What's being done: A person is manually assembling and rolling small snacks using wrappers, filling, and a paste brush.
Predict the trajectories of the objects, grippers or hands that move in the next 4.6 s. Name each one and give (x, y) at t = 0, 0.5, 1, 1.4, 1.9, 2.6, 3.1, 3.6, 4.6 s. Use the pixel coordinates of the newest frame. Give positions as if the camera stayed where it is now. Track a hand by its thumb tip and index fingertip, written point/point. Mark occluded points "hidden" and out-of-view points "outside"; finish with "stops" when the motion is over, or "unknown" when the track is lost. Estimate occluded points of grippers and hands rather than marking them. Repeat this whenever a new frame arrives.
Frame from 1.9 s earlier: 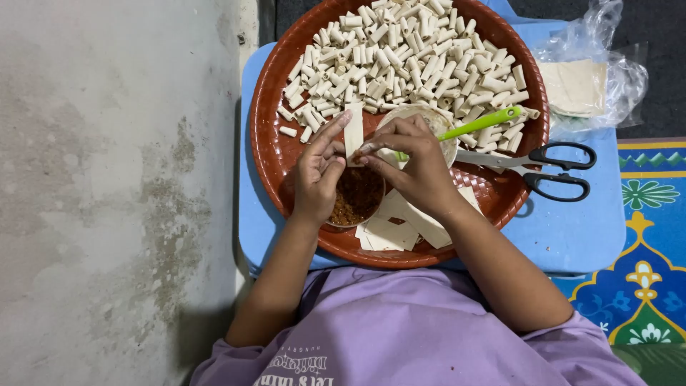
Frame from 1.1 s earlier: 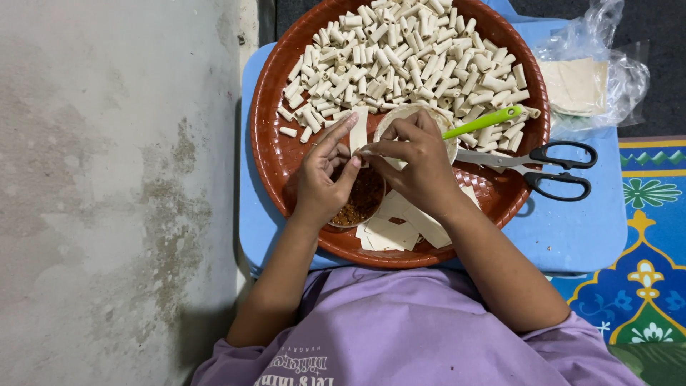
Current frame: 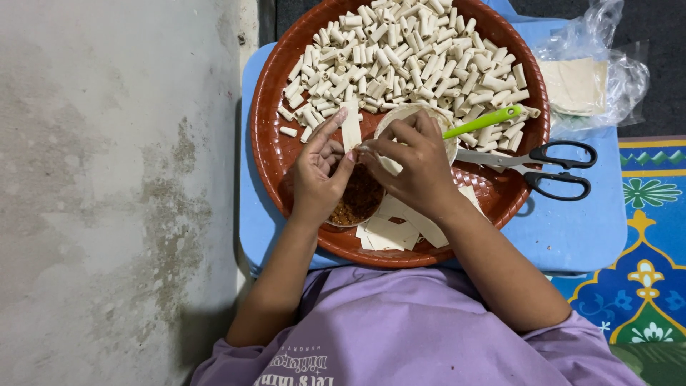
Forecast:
pale pastry wrapper strip: (350, 129) (352, 129) (348, 129) (348, 128) (352, 130) (360, 134) (351, 131) (335, 124) (359, 132)
left hand: (353, 152)/(340, 116) (348, 156)/(340, 120) (348, 153)/(336, 116) (346, 157)/(336, 123) (344, 156)/(338, 123) (362, 162)/(349, 124) (352, 158)/(338, 124) (342, 146)/(320, 114) (356, 161)/(346, 126)
right hand: (367, 151)/(367, 148) (369, 151)/(367, 149) (363, 157)/(366, 152) (365, 144)/(368, 152) (368, 140)/(369, 147) (372, 155)/(374, 153) (365, 156)/(373, 148) (366, 158)/(362, 158) (369, 154)/(379, 135)

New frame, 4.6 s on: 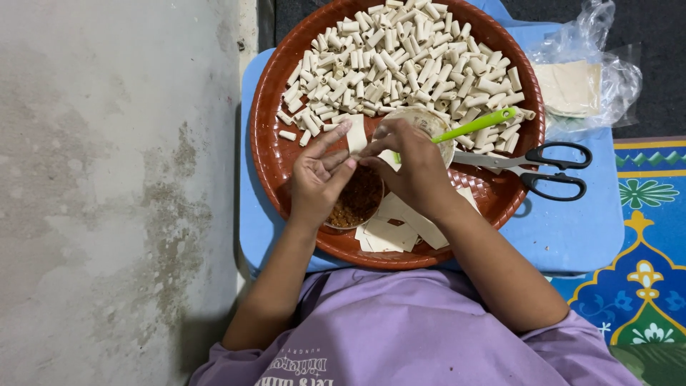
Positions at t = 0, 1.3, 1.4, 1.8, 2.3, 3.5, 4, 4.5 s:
pale pastry wrapper strip: (356, 135) (353, 139) (354, 138) (362, 142) (357, 141) (370, 159) (369, 154) (379, 130)
left hand: (354, 163)/(343, 130) (343, 156)/(340, 128) (345, 157)/(342, 130) (355, 162)/(352, 139) (355, 157)/(349, 130) (355, 158)/(287, 112) (357, 160)/(309, 114) (364, 128)/(326, 93)
right hand: (366, 156)/(376, 138) (365, 157)/(369, 141) (364, 158)/(373, 138) (365, 159)/(401, 115) (357, 167)/(370, 134) (360, 169)/(363, 133) (364, 170)/(365, 119) (448, 125)/(481, 89)

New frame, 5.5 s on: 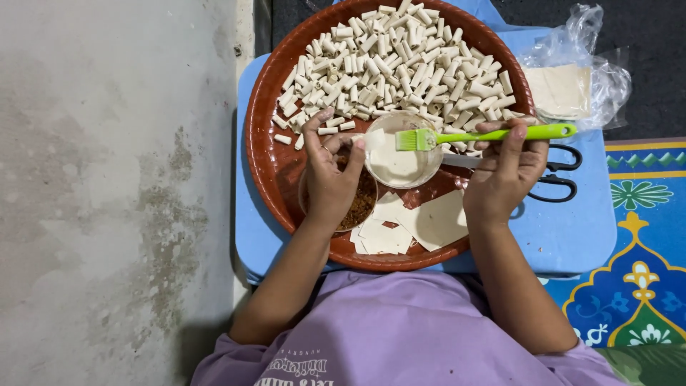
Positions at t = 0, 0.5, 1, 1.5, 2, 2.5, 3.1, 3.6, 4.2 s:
pale pastry wrapper strip: (373, 140) (378, 145) (380, 144) (380, 148) (384, 150) (384, 151) (383, 150) (383, 149) (379, 141)
green pastry brush: (485, 136) (479, 135) (481, 134) (480, 145) (484, 140) (482, 146) (475, 142) (472, 144) (448, 139)
left hand: (359, 140)/(327, 108) (369, 142)/(337, 110) (370, 144)/(343, 109) (374, 148)/(350, 117) (378, 153)/(362, 121) (379, 155)/(367, 123) (377, 154)/(367, 123) (376, 151)/(367, 123) (372, 149)/(348, 122)
right hand: (526, 129)/(516, 123) (511, 127)/(503, 124) (512, 128)/(503, 125) (512, 139)/(504, 135) (514, 133)/(506, 129) (512, 140)/(503, 136) (502, 133)/(495, 130) (497, 134)/(490, 130) (443, 134)/(530, 98)

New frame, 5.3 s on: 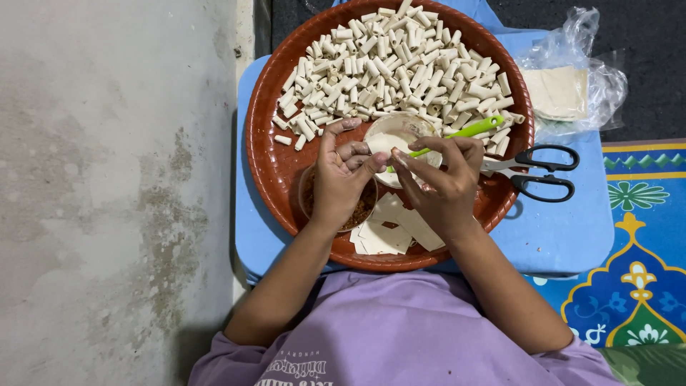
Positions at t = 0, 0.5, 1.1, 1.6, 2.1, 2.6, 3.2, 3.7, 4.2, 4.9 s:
left hand: (383, 153)/(357, 122) (381, 156)/(354, 121) (382, 159)/(354, 122) (395, 168)/(361, 118) (396, 162)/(362, 110) (390, 161)/(355, 110) (395, 166)/(352, 117) (391, 159)/(344, 113) (390, 163)/(342, 123) (382, 157)/(343, 125)
right hand: (397, 154)/(397, 156) (398, 152)/(396, 158) (400, 156)/(397, 166) (403, 154)/(404, 157) (405, 162)/(407, 160) (402, 158)/(414, 151) (403, 158)/(425, 158) (397, 160)/(407, 141) (399, 160)/(405, 151) (400, 170)/(393, 153)

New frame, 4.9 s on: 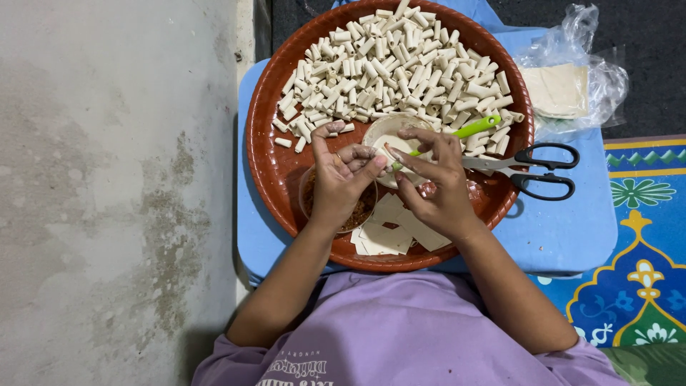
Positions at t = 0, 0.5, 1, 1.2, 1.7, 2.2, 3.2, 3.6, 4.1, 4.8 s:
pale pastry wrapper strip: (385, 157) (380, 156) (378, 154) (378, 154) (370, 151) (376, 154) hidden hidden hidden hidden
pale pastry wrapper strip: hidden hidden hidden hidden hidden hidden hidden hidden (389, 181) (377, 126)
left hand: (378, 158)/(339, 126) (375, 155)/(340, 125) (371, 152)/(338, 127) (371, 152)/(338, 127) (365, 148)/(334, 127) (374, 152)/(340, 122) (409, 235)/(415, 223) (414, 241)/(414, 232) (381, 183)/(391, 178) (381, 171)/(379, 126)
right hand: (396, 171)/(388, 154) (399, 172)/(383, 149) (397, 174)/(379, 149) (399, 172)/(380, 150) (402, 170)/(379, 152) (409, 168)/(383, 155) (455, 142)/(452, 130) (454, 145)/(454, 132) (461, 142)/(464, 133) (420, 165)/(389, 130)

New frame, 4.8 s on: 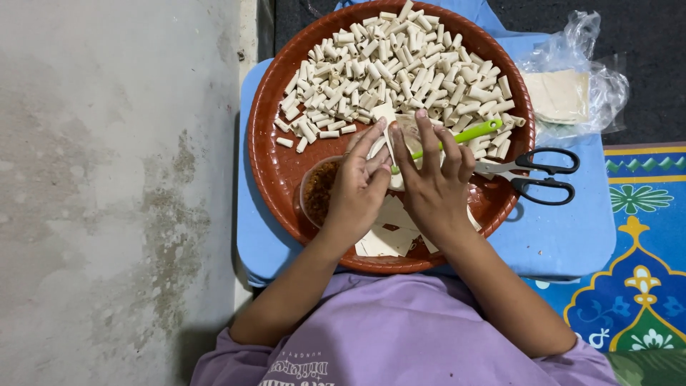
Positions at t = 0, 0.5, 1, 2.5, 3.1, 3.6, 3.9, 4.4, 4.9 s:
pale pastry wrapper strip: (383, 127) (380, 120) (381, 121) (332, 123) (53, 147) (351, 131) stops
left hand: (387, 172)/(385, 127) (381, 163)/(373, 111) (375, 151)/(366, 113) (325, 143)/(324, 118) (163, 189)/(45, 216) (339, 159)/(340, 128) (339, 160)/(342, 133) (354, 165)/(341, 134) (352, 161)/(336, 132)
right hand: (424, 167)/(394, 131) (408, 159)/(399, 155) (447, 156)/(502, 127) (356, 189)/(366, 188) (361, 189)/(360, 182) (373, 161)/(373, 152) (369, 164)/(371, 154) stops

